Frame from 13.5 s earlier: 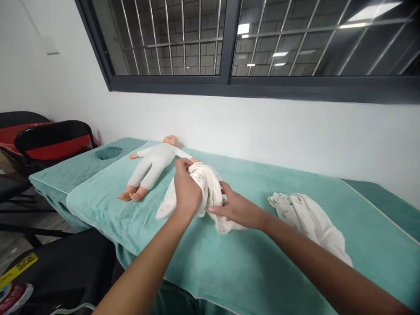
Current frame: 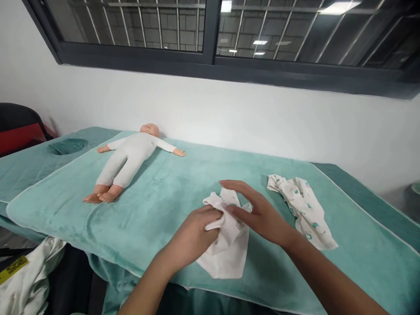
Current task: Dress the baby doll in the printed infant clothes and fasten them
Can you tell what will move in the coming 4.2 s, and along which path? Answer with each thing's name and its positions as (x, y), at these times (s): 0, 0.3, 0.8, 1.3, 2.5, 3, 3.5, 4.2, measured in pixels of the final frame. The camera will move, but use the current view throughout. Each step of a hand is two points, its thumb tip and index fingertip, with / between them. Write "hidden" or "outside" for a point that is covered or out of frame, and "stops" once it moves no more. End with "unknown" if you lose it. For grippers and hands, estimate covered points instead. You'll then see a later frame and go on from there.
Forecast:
teal-printed infant wrap shirt: (225, 236) (219, 246) (223, 260) (223, 207) (226, 246) (200, 226) (208, 232) (228, 224)
left hand: (216, 228)/(224, 236) (190, 216)/(205, 209) (214, 225)/(236, 209) (176, 168)/(191, 162) unknown
right hand: (230, 206)/(222, 188) (248, 221)/(246, 221) (234, 236)/(229, 212) (271, 177)/(284, 188) (154, 192)/(159, 190) (211, 232)/(210, 221) (230, 204)/(228, 206) (292, 188)/(283, 184)

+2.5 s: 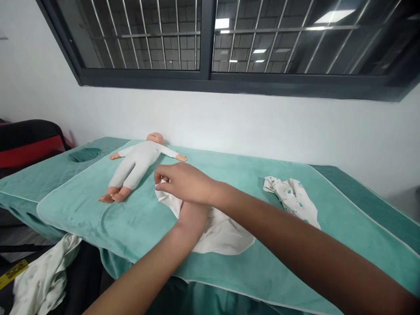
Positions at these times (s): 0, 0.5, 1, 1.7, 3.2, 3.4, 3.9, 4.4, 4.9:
teal-printed infant wrap shirt: (213, 229) (198, 221) (204, 225) (218, 214) (208, 192) stops
right hand: (157, 186)/(161, 185) (207, 225)/(206, 216) (222, 200)/(221, 202) (273, 184)/(266, 180) (217, 176)/(218, 170) (219, 176)/(220, 171) (204, 180)/(209, 172) (210, 187)/(217, 177) (241, 213)/(235, 208)

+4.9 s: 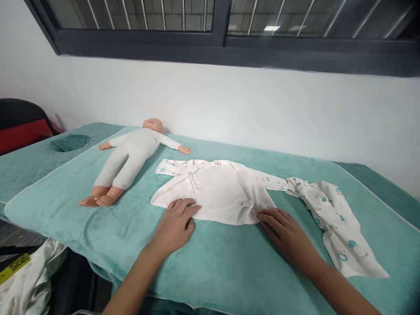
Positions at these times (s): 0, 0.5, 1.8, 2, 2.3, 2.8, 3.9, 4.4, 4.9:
left hand: (189, 218)/(200, 208) (182, 211)/(189, 211) (156, 167)/(159, 163) (158, 167)/(163, 162) (171, 169)/(172, 163) (172, 168)/(174, 161) (178, 170)/(177, 162) (121, 150)/(116, 152) (124, 140)/(134, 146)
right hand: (262, 226)/(253, 218) (270, 216)/(266, 218) (283, 178)/(284, 176) (277, 178)/(277, 169) (263, 182)/(260, 177) (271, 182)/(271, 179) (275, 183)/(274, 180) (191, 147)/(193, 145) (149, 126)/(151, 133)

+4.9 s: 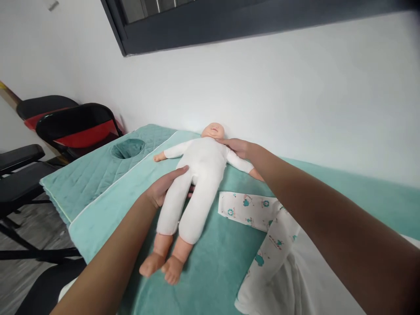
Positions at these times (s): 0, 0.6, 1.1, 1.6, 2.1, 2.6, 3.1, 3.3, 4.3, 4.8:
baby doll with white cloth body: (202, 164) (384, 243) outside outside outside outside outside (403, 309) outside outside
teal-printed infant wrap shirt: (295, 262) (295, 262) (295, 262) (269, 267) (265, 266) (269, 269) (278, 264) (282, 261) (283, 257) (311, 280)
left hand: (187, 165)/(194, 170) outside/(387, 270) outside (351, 278)/(353, 277) (294, 243)/(288, 228) (304, 243)/(284, 235) (326, 265)/(314, 238) (336, 247)/(328, 250) outside unknown
right hand: (214, 140)/(212, 148) (404, 164)/(353, 171) outside/(410, 215) (322, 255)/(311, 235) (354, 247)/(324, 227) (337, 249)/(331, 246) outside outside outside outside/(419, 267)

